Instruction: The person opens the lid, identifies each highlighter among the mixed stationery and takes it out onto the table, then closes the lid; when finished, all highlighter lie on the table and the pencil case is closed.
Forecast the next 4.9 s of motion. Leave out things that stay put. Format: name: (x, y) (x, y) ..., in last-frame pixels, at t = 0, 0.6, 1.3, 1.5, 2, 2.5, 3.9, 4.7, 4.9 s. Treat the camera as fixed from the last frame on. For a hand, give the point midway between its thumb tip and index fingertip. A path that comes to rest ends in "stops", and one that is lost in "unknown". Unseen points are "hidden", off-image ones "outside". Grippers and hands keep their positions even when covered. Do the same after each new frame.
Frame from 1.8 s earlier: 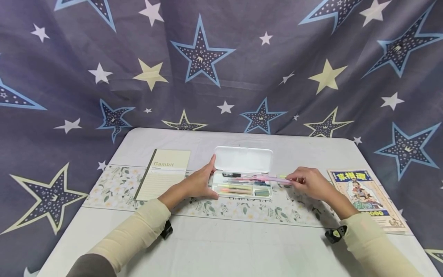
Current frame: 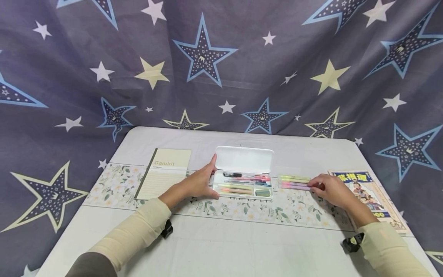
orange highlighter: (236, 189) (236, 189) (236, 189) (236, 189) (236, 189) (236, 190) (244, 186) (277, 179) (284, 177)
right hand: (303, 188) (294, 183) (271, 182) (262, 184) (247, 188) (243, 192) (253, 186) (282, 180) (288, 180)

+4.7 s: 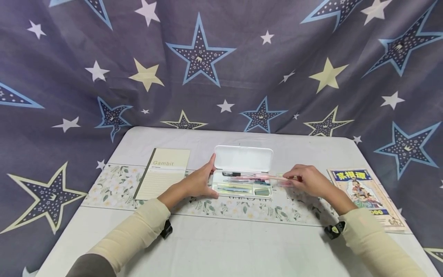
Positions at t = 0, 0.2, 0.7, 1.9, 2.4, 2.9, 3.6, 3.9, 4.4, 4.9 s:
orange highlighter: (276, 178) (283, 176) (290, 175) stops
right hand: (281, 179) (287, 178) (297, 176) (297, 173) (296, 173) (285, 176) (261, 182) (251, 185) (242, 190) (240, 193)

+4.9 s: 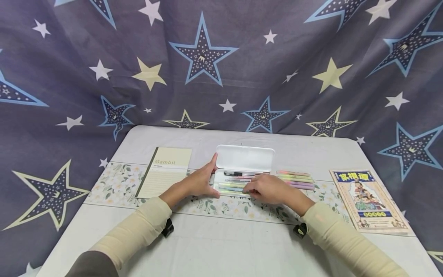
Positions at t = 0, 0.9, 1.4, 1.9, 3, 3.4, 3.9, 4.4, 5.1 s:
pale yellow highlighter: (236, 192) (236, 191) (235, 190) (238, 190) (273, 188) (286, 189) (293, 189) (296, 190) (298, 191)
right hand: (242, 193) (243, 192) (245, 193) (246, 192) (281, 187) (295, 190) (304, 191) (305, 190) (298, 187)

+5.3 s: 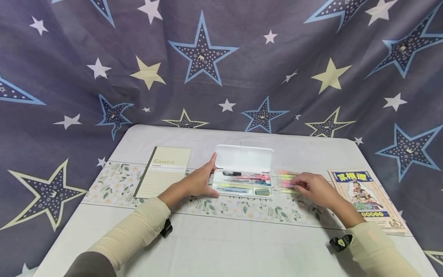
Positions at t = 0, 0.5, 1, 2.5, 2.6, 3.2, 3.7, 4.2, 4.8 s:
blue highlighter: (234, 189) (234, 189) (234, 189) (234, 186) (234, 186) (240, 185) (256, 185) (275, 186) (292, 189)
right hand: (287, 185) (263, 185) (242, 187) (240, 185) (240, 185) (247, 185) (262, 184) (280, 185) (299, 192)

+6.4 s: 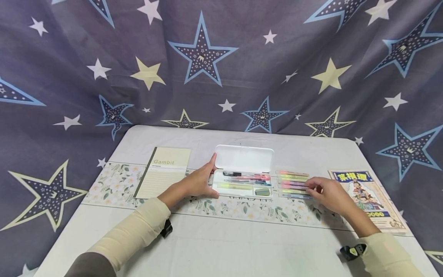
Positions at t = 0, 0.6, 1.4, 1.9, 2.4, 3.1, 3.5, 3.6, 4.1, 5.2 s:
neon yellow highlighter: (235, 186) (235, 186) (235, 186) (235, 186) (235, 187) (234, 187) (235, 186) (238, 184) (255, 180) (291, 171)
right hand: (300, 188) (278, 185) (249, 187) (241, 188) (242, 189) (243, 190) (241, 187) (243, 186) (259, 181) (295, 171)

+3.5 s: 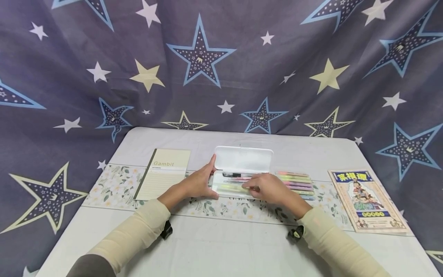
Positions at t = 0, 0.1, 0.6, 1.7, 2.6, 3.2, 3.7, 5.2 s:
neon yellow highlighter: (235, 186) (237, 185) (255, 181) (291, 171) (291, 171) (290, 171) (290, 171) hidden
right hand: (241, 188) (243, 187) (258, 181) (294, 172) (295, 171) (294, 168) (281, 161) (267, 162)

